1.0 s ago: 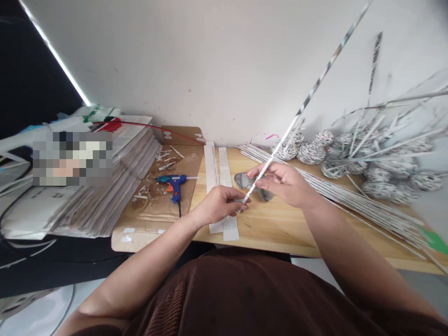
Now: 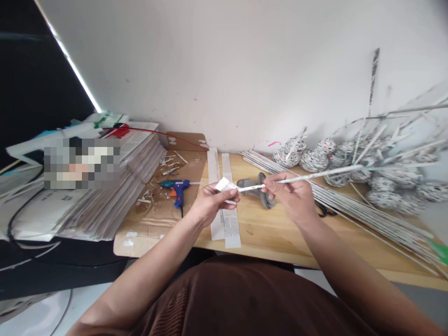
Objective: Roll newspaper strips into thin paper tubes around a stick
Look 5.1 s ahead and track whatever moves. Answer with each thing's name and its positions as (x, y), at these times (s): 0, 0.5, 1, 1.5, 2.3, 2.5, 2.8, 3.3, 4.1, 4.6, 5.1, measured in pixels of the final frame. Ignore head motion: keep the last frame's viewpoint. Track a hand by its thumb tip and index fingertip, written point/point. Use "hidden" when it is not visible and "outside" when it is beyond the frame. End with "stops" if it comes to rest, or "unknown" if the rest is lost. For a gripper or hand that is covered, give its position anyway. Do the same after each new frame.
long rolled newspaper tube: (316, 175) (289, 208) (269, 233) (268, 239) (267, 228) (266, 239) (267, 243) (269, 239) (266, 231) (264, 234) (263, 230)
left hand: (236, 192)/(236, 192) (210, 171)/(210, 175) (203, 170)/(208, 175) (207, 175)/(210, 179) (206, 182)/(209, 183) (205, 182)/(209, 182) (208, 183)/(210, 184) (208, 182)/(212, 184) (208, 180)/(212, 183) (204, 178)/(210, 184) (202, 178)/(208, 184)
right hand: (264, 183)/(265, 183) (237, 227)/(234, 222) (254, 210)/(253, 229) (250, 218)/(246, 231) (249, 219)/(253, 229) (248, 220)/(250, 235) (247, 219)/(249, 236) (246, 213)/(243, 229) (239, 214)/(240, 224) (239, 207)/(236, 221) (235, 212)/(239, 220)

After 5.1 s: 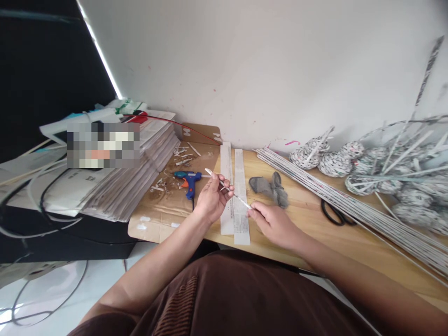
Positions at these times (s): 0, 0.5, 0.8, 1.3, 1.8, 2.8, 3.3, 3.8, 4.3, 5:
right hand: (249, 209)/(251, 218) (252, 207)/(249, 225) (250, 205)/(248, 223) (250, 202)/(251, 218) (247, 204)/(249, 220) (246, 208)/(249, 220) (247, 211)/(249, 223) (245, 204)/(244, 221) (238, 208)/(244, 214) (237, 207)/(242, 212)

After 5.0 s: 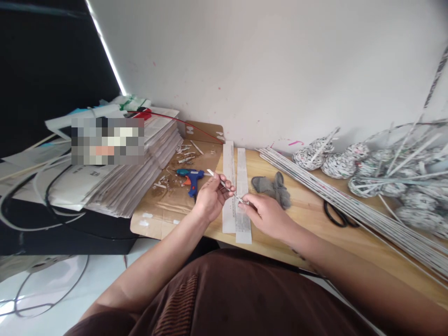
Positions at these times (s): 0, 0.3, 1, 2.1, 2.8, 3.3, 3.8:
long rolled newspaper tube: (279, 235) (280, 237) (279, 242) (279, 242) (278, 238) (277, 228) (282, 223)
right hand: (240, 206)/(245, 211) (240, 204)/(242, 211) (240, 201)/(242, 211) (240, 198)/(239, 210) (240, 203)/(240, 212) (251, 213)/(257, 216) (264, 210)/(265, 223)

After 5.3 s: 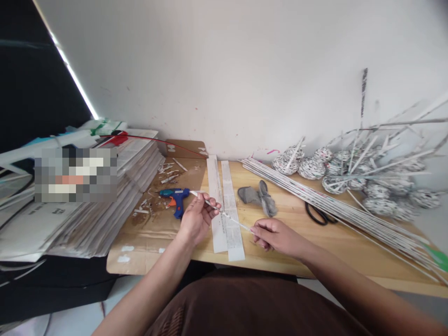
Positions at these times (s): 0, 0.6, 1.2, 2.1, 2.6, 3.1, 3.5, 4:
right hand: (250, 226)/(257, 240) (257, 222)/(264, 237) (256, 237)/(261, 241) (254, 231)/(255, 240) (253, 232)/(252, 247) (253, 233)/(253, 240) (251, 231)/(250, 248) (247, 236)/(250, 242)

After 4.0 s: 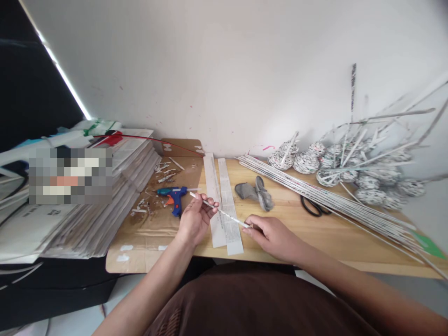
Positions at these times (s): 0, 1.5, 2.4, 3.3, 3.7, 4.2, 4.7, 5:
long rolled newspaper tube: (270, 239) (267, 243) (266, 243) (266, 241) (265, 240) (264, 244) (262, 235) (261, 233)
right hand: (245, 229)/(248, 235) (242, 217)/(240, 235) (235, 221)/(238, 232) (231, 220)/(235, 229) (231, 220)/(237, 228) (233, 215)/(235, 232) (236, 224)/(242, 229) (238, 223)/(244, 231)

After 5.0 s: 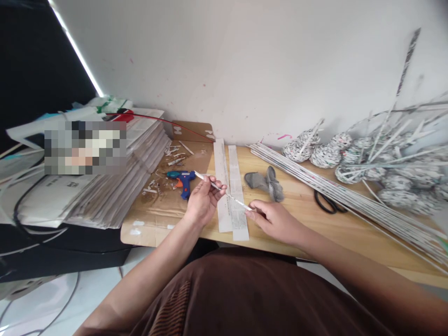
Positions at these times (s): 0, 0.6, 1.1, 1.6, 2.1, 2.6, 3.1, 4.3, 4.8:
long rolled newspaper tube: (270, 224) (270, 223) (270, 229) (270, 229) (272, 229) (272, 227) (275, 232) (272, 231) (270, 235)
left hand: (209, 176)/(215, 181) (207, 176)/(212, 182) (209, 178)/(215, 183) (213, 178)/(219, 183) (213, 179)/(219, 184) (213, 180)/(219, 184) (216, 181)/(220, 185) stops
right hand: (247, 211)/(252, 220) (249, 212)/(254, 215) (245, 205)/(244, 217) (241, 206)/(243, 218) (240, 209)/(237, 203) (239, 211)/(238, 203) (240, 204)/(234, 219) (236, 206)/(240, 215) (236, 201)/(234, 213)

